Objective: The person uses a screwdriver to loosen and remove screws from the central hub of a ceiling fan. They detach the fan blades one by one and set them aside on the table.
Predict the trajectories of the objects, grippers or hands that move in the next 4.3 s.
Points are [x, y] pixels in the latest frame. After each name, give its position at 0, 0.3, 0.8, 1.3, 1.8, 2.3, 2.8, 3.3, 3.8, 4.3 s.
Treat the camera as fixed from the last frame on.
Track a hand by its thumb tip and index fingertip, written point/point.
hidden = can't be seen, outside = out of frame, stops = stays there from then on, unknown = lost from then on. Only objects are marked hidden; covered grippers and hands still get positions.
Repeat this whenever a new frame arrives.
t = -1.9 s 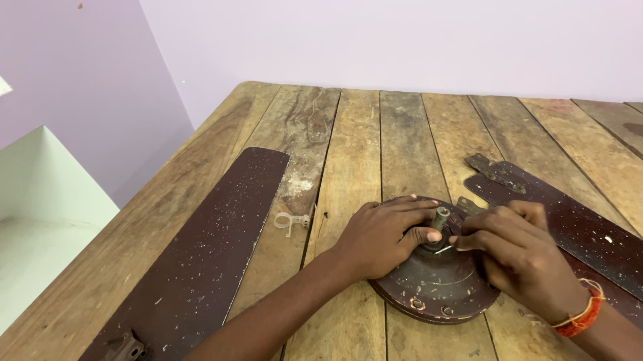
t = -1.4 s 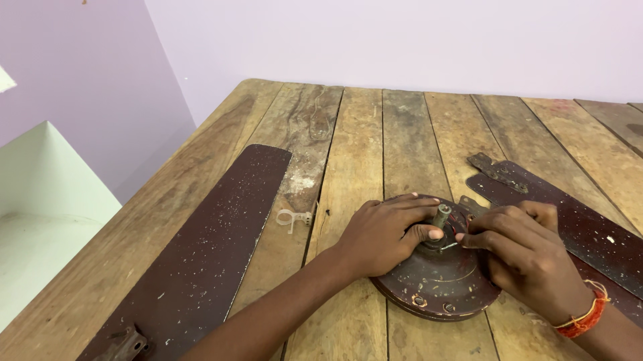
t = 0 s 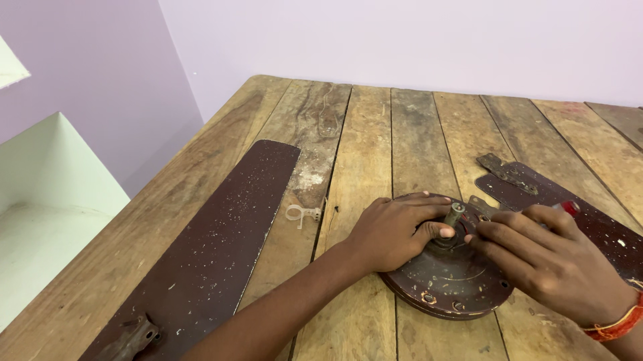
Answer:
clear blue screwdriver with red cap: [537, 218] [536, 223] [532, 231] [537, 225] [523, 230] [470, 247] [526, 237] [443, 262] [471, 247] [538, 220]
right hand: [500, 258]/[478, 239] [494, 256]/[474, 244] [505, 275]/[475, 254] [509, 268]/[481, 241] [510, 260]/[488, 241] [502, 256]/[493, 239] [506, 263]/[485, 232] [479, 275]/[461, 262] [500, 266]/[486, 237] [507, 249]/[475, 219]

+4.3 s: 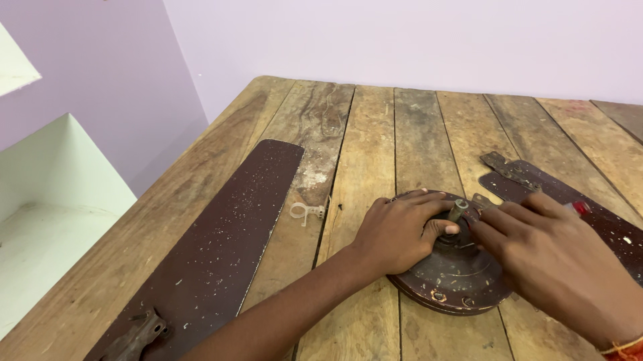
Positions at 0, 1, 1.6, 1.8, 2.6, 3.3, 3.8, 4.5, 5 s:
clear blue screwdriver with red cap: [543, 218] [538, 244] [534, 230] [531, 218] [540, 250] [537, 224] [507, 233] [474, 243] [475, 244]
left hand: [454, 228]/[448, 205] [454, 223]/[441, 205] [451, 223]/[436, 199] [446, 224]/[436, 200] [439, 228]/[431, 197] [440, 230]/[429, 199] [430, 241]/[432, 200] [431, 230]/[430, 201] [453, 227]/[425, 235]
right hand: [512, 247]/[479, 217] [497, 256]/[497, 242] [501, 242]/[489, 226] [493, 243]/[498, 236] [502, 256]/[496, 247] [498, 246]/[489, 244] [463, 258]/[452, 235] [509, 266]/[504, 248] [510, 279]/[493, 239]

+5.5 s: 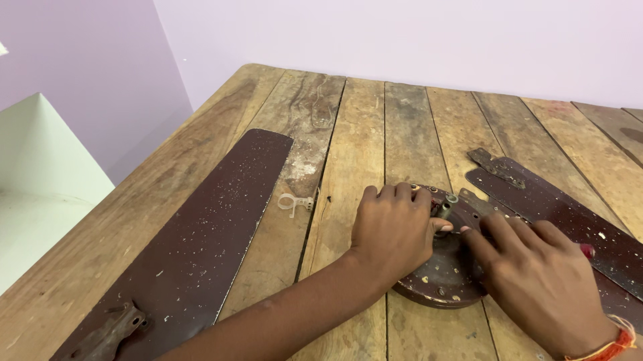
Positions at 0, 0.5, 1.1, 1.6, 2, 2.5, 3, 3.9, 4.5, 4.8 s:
clear blue screwdriver with red cap: [527, 243] [528, 234] [457, 233] [525, 255] [532, 235] [540, 225] [535, 227] [481, 216] [547, 231] [511, 201]
left hand: [441, 223]/[407, 212] [441, 223]/[412, 207] [442, 222]/[415, 204] [443, 223]/[414, 190] [443, 223]/[414, 187] [436, 223]/[416, 185] [437, 224]/[414, 190] [439, 227]/[427, 202] [441, 229]/[432, 200] [432, 221]/[433, 201]
right hand: [490, 255]/[470, 225] [503, 259]/[479, 225] [482, 265]/[471, 231] [482, 263]/[480, 241] [498, 249]/[479, 224] [500, 246]/[478, 224] [496, 252]/[470, 222] [485, 230]/[484, 224] [533, 224]/[527, 186] [491, 230]/[475, 225]

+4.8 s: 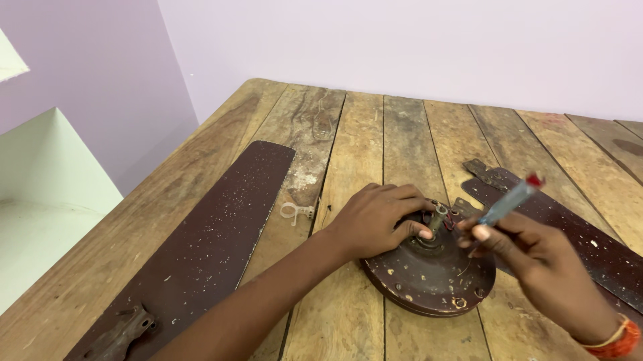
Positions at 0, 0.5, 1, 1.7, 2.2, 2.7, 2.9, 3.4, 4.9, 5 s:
clear blue screwdriver with red cap: [499, 209] [492, 210] [490, 211] [480, 213] [478, 201] hidden hidden hidden hidden hidden
left hand: [424, 228]/[426, 209] [422, 228]/[425, 209] [421, 230]/[426, 209] [445, 222]/[449, 201] [469, 225]/[470, 210] [468, 237]/[467, 229] [464, 241]/[463, 226] [457, 231]/[463, 201] [437, 233]/[429, 207] [439, 234]/[432, 207]
right hand: [482, 237]/[467, 233] [469, 238]/[459, 218] [470, 238]/[459, 217] [472, 246]/[459, 234] [473, 242]/[462, 223] [512, 163]/[507, 215] [508, 171]/[521, 218] [536, 149]/[510, 198] [510, 225]/[461, 220] [501, 231]/[448, 221]

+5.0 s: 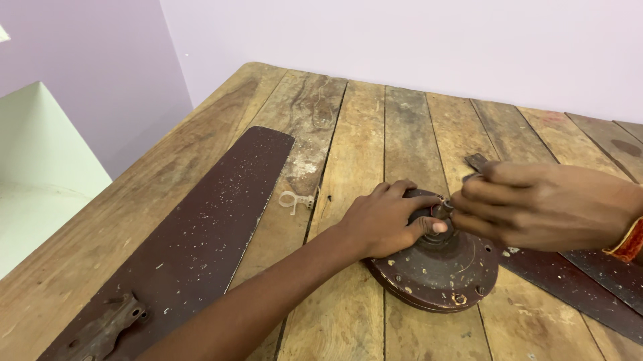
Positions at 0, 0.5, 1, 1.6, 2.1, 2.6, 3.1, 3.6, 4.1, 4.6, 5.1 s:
right hand: [506, 226]/[454, 215] [501, 216]/[464, 200] [530, 241]/[488, 215] [523, 243]/[480, 216] [523, 249]/[483, 217] [517, 256]/[492, 227] [507, 225]/[475, 218] [502, 221]/[470, 209] [502, 214]/[462, 205] [505, 220]/[471, 196] [517, 228]/[471, 212]

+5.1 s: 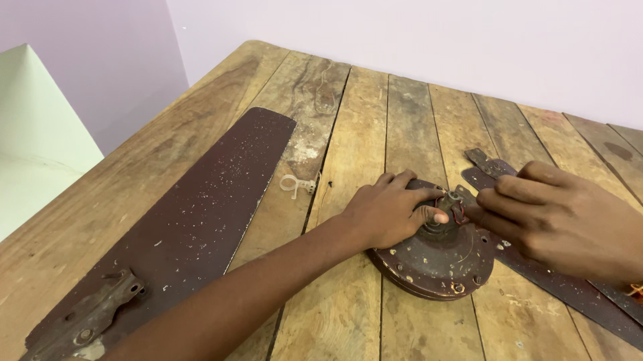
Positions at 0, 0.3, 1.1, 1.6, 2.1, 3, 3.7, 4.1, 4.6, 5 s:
clear blue screwdriver with red cap: hidden hidden hidden hidden hidden [517, 254] [475, 240] [463, 238] [460, 238] [466, 243]
left hand: [445, 214]/[439, 193] [445, 214]/[438, 191] [446, 217]/[439, 192] [443, 212]/[440, 193] [441, 212]/[439, 190] [436, 224]/[407, 193] [427, 245]/[383, 205] [429, 246]/[382, 203] [427, 244]/[385, 202] [430, 246]/[384, 196]
right hand: [516, 225]/[471, 207] [505, 220]/[465, 202] [506, 223]/[477, 206] [499, 210]/[472, 201] [498, 219]/[471, 194] [519, 260]/[522, 254] [505, 251]/[479, 231] [503, 261]/[479, 229] [500, 259]/[473, 233] [509, 262]/[480, 237]

